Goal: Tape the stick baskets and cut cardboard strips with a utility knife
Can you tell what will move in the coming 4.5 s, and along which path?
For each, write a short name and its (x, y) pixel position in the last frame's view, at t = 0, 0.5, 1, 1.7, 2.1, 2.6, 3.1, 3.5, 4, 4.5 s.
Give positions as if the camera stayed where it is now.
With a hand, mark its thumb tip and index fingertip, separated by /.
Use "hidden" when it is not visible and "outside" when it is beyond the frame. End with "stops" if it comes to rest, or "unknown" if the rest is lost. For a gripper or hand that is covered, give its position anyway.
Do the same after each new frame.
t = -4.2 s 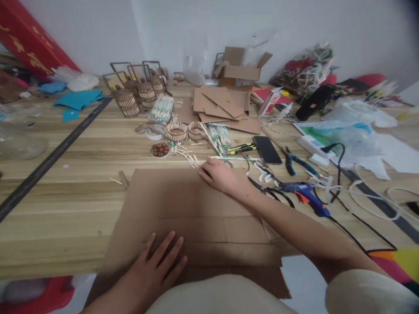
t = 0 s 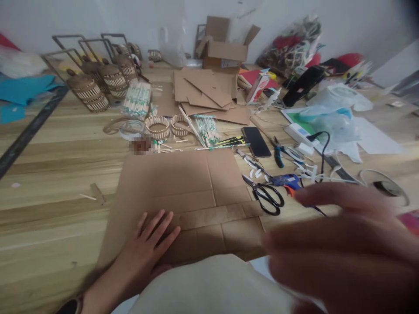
long cardboard strip: (209, 216) (203, 215) (201, 209) (201, 224) (203, 221) (204, 221) (204, 227) (201, 228) (207, 225) (209, 225)
left hand: (171, 253)/(179, 228) (174, 255)/(180, 226) (177, 249)/(182, 220) (164, 254)/(168, 236) (163, 247)/(170, 233) (161, 242)/(169, 233) (160, 242)/(167, 237) (150, 245)/(163, 239) (151, 241)/(176, 238) (153, 238)/(176, 238)
right hand: (272, 291)/(237, 281) (230, 247)/(217, 215) (229, 236)/(217, 207) (249, 235)/(241, 215) (248, 230)/(239, 212) (254, 220)/(242, 209) (258, 225)/(247, 217) (263, 224)/(249, 220) (261, 221)/(250, 221) (260, 221)/(250, 220)

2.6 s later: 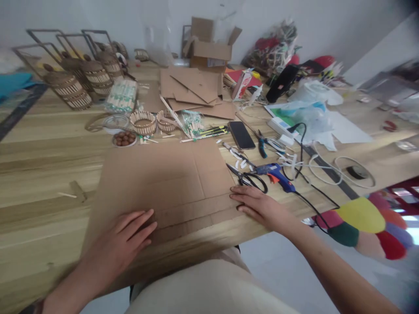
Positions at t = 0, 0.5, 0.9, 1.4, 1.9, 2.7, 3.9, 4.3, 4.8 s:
long cardboard strip: (191, 212) (191, 217) (188, 218) (195, 216) (196, 216) (198, 215) (196, 215) (200, 215) (200, 216)
left hand: (148, 235)/(156, 226) (146, 235)/(154, 230) (136, 238)/(150, 232) (138, 235)/(164, 231) (140, 232)/(164, 231) (145, 231)/(167, 229) (142, 231)/(166, 230) (148, 232)/(167, 228) (141, 237)/(157, 236)
right hand: (240, 207)/(228, 198) (243, 211)/(233, 204) (248, 209)/(235, 208) (246, 207)/(236, 208) (246, 207)/(236, 207) stops

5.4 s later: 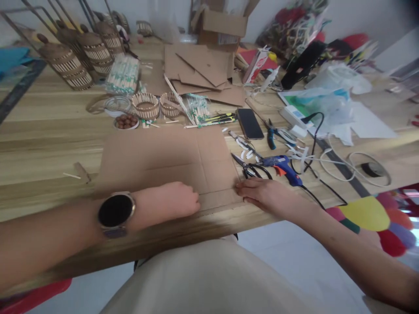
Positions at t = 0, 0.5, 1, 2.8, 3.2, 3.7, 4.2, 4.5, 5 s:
black pen with clear barrel: (246, 147) (246, 147) (246, 147) (274, 189) (280, 226) (262, 229) (260, 228) (279, 225) (300, 230)
left hand: (184, 203)/(186, 212) (205, 209)/(206, 215) (202, 210)/(202, 213) (201, 203)/(206, 211) (200, 206)/(198, 214) (200, 208)/(202, 211) (202, 208)/(207, 212) (200, 209)/(199, 212) (199, 204)/(199, 213)
right hand: (244, 196)/(236, 199) (242, 194)/(239, 199) (230, 133)/(232, 130) (255, 185)/(249, 186) (237, 211)/(240, 211) (225, 212)/(226, 214) (224, 211)/(224, 213) (239, 208)/(240, 210) (251, 205)/(253, 208)

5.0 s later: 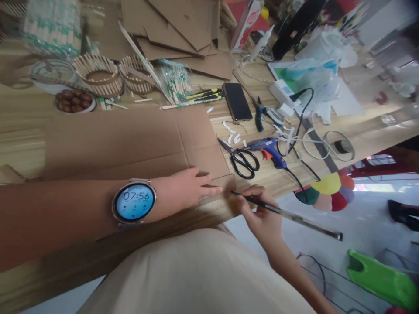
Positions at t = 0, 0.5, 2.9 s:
black pen with clear barrel: (285, 215) (249, 222) (198, 238)
left hand: (185, 197)/(187, 205) (187, 197)/(195, 205) unknown
right hand: (239, 195)/(241, 198) (210, 206)/(211, 210) (147, 234)/(148, 237)

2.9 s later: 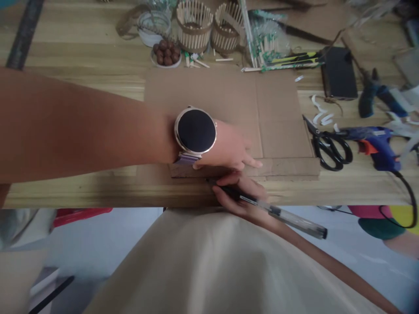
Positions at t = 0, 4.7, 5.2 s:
long cardboard strip: hidden (241, 168) (231, 169)
black pen with clear barrel: (268, 208) (216, 202) (216, 200)
right hand: (217, 186)/(220, 188) (183, 188)/(177, 187) (184, 187)/(179, 186)

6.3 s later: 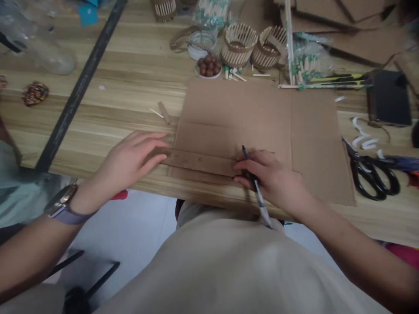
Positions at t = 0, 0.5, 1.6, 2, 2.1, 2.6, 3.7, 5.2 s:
long cardboard strip: (219, 165) (227, 170) (225, 170) stops
black pen with clear barrel: (257, 188) (243, 189) (242, 189) (242, 189) (242, 189) (242, 189) (242, 190) (206, 192)
left hand: (164, 154)/(167, 149) (171, 169)/(180, 168) (170, 169)/(179, 167) (170, 168)/(180, 168) (171, 169)/(180, 167) (172, 168)/(179, 166) (168, 160)/(180, 171) (183, 163)/(187, 164)
right hand: (237, 177)/(234, 172) (221, 179)/(220, 170) (222, 179)/(218, 174) (222, 179)/(218, 174) (222, 178)/(218, 175) (222, 179)/(218, 175) (222, 178)/(218, 176) (177, 181)/(175, 178)

